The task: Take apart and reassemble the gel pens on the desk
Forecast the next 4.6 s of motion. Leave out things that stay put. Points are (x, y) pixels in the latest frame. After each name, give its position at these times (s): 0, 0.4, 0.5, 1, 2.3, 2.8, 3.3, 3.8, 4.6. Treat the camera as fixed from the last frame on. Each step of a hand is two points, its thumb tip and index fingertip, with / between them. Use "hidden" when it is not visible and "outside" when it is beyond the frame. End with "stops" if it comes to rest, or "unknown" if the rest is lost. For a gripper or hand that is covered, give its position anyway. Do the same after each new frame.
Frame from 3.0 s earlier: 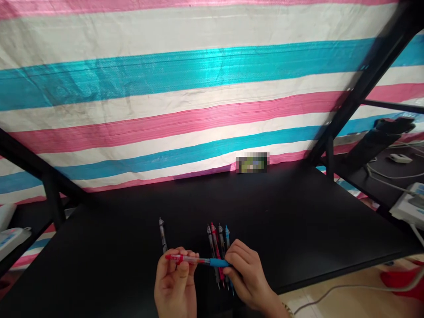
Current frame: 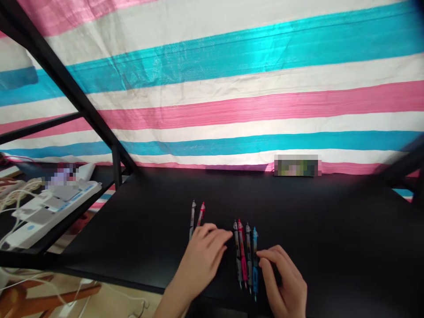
left hand: (222, 244)/(237, 235) (234, 257)/(244, 263) (229, 251)/(242, 260) (223, 250)/(239, 251) (209, 255)/(209, 254) (207, 254)/(208, 253) (208, 254)/(209, 254) (198, 248)/(203, 257) (198, 249)/(200, 255)
right hand: (263, 259)/(256, 259) (270, 257)/(261, 259) (268, 256)/(259, 256) (261, 253)/(259, 271) (261, 257)/(261, 274) (260, 256)/(262, 273) (263, 256)/(262, 268) (295, 260)/(291, 261) (295, 263)/(290, 266)

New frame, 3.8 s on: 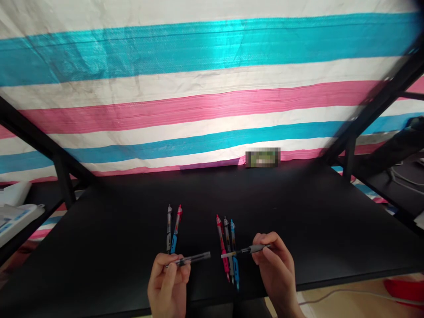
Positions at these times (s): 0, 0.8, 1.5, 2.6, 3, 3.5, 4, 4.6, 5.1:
gray gel pen: (211, 255) (212, 256) (215, 265) (210, 264) (211, 262) (214, 250) (189, 240) (177, 223) (176, 228)
left hand: (173, 259)/(180, 267) (174, 260)/(177, 266) (181, 263)/(184, 266) (177, 261)/(180, 264) (182, 263)/(185, 262) (190, 247)/(190, 240) (181, 228)/(165, 215) (178, 206)/(171, 194) (181, 211)/(176, 197)
right hand: (266, 246)/(263, 248) (265, 249)/(262, 252) (246, 262)/(246, 264) (234, 261)/(236, 265) (240, 257)/(242, 270) (241, 252)/(243, 271) (239, 254)/(236, 266) (238, 253)/(237, 266) (241, 257)/(240, 267)

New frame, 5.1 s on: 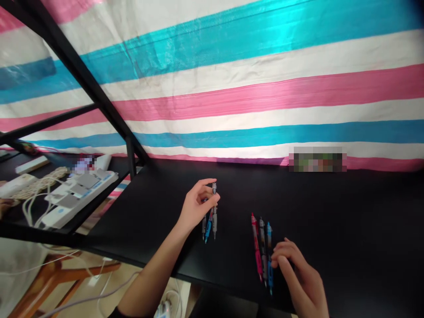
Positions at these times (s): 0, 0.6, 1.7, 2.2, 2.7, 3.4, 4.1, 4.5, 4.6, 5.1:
gray gel pen: (215, 211) (217, 211) (212, 220) (213, 216) stops
pink gel pen: (257, 247) (257, 247) (257, 247) (252, 247) (252, 249) (249, 252) (248, 251) (249, 253) stops
left hand: (220, 197)/(216, 183) (222, 198)/(218, 181) (217, 210)/(221, 203) (257, 255)/(259, 255) (251, 250)/(266, 249) (229, 246)/(233, 236) (216, 245)/(215, 244) (218, 247)/(218, 245) stops
right hand: (277, 259)/(275, 268) (277, 260)/(275, 269) (285, 259)/(284, 272) (295, 255)/(290, 270) (280, 253)/(273, 267) (277, 253)/(271, 266) (279, 253)/(277, 270) (282, 255)/(282, 273) (281, 256)/(280, 268) (280, 256)/(281, 273)

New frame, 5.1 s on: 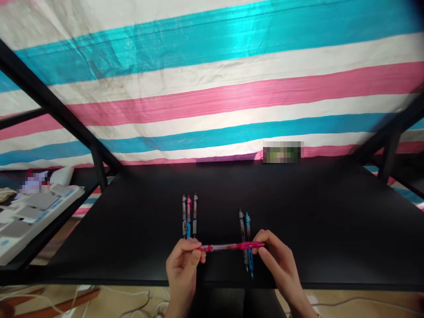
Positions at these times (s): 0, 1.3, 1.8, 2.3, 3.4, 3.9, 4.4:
pink gel pen: (231, 246) (229, 244) (228, 250) (232, 254) (224, 246) (226, 246) (228, 235)
left hand: (199, 249)/(201, 248) (188, 244)/(187, 251) (193, 247)/(197, 249) (193, 246)/(197, 249) (190, 244)/(194, 249) (194, 241)/(196, 247) (216, 230)/(199, 217)
right hand: (256, 244)/(259, 259) (276, 241)/(273, 251) (256, 248)/(256, 262) (252, 249)/(247, 249) (252, 249)/(248, 252) (255, 242)/(259, 267) (254, 242)/(252, 260)

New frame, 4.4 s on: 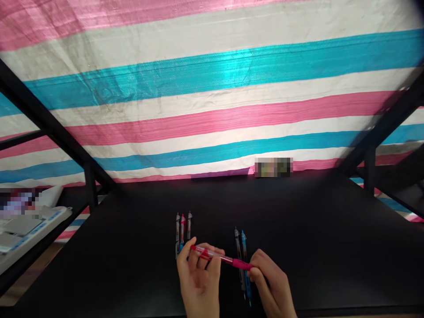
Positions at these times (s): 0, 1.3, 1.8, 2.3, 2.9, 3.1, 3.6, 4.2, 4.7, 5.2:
pink gel pen: (224, 258) (195, 226) (196, 233) (195, 241) stops
gray gel pen: (240, 262) (240, 262) (240, 262) (240, 262) (237, 266) (230, 269) (229, 271) (231, 267) (230, 270) (228, 270)
left hand: (211, 252)/(194, 239) (196, 212)/(190, 201) (199, 216)/(196, 201) (199, 228)/(199, 211) (236, 272)/(245, 271) (230, 268)/(238, 276) (211, 267)/(222, 263) (204, 270)/(210, 261) (198, 272)/(200, 267) (194, 272)/(197, 268)
right hand: (251, 264)/(251, 286) (253, 263)/(252, 286) (251, 265)/(253, 289) (253, 263)/(253, 286) (276, 258)/(270, 270) (272, 259)/(265, 268) (256, 260)/(262, 289) (257, 259)/(261, 285) (252, 270)/(252, 268) (257, 266)/(255, 275)

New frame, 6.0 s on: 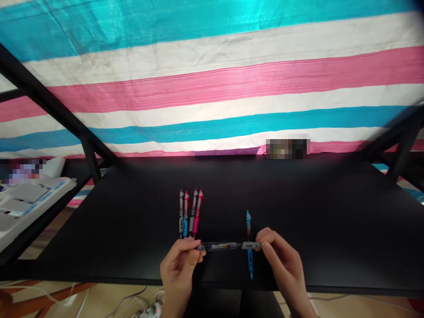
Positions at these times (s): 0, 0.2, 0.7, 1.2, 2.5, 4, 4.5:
gray gel pen: (231, 246) (231, 245) (233, 245) (235, 245) (228, 248) (199, 207) (194, 200)
left hand: (195, 248)/(197, 244) (194, 247)/(195, 243) (187, 247)/(189, 243) (193, 248)/(194, 245) (192, 249)/(194, 246) (203, 190)/(199, 172) (197, 185)/(188, 171)
right hand: (261, 241)/(261, 255) (263, 244)/(262, 243) (285, 243)/(282, 243) (282, 245)/(279, 244) (256, 249)/(254, 252) unknown

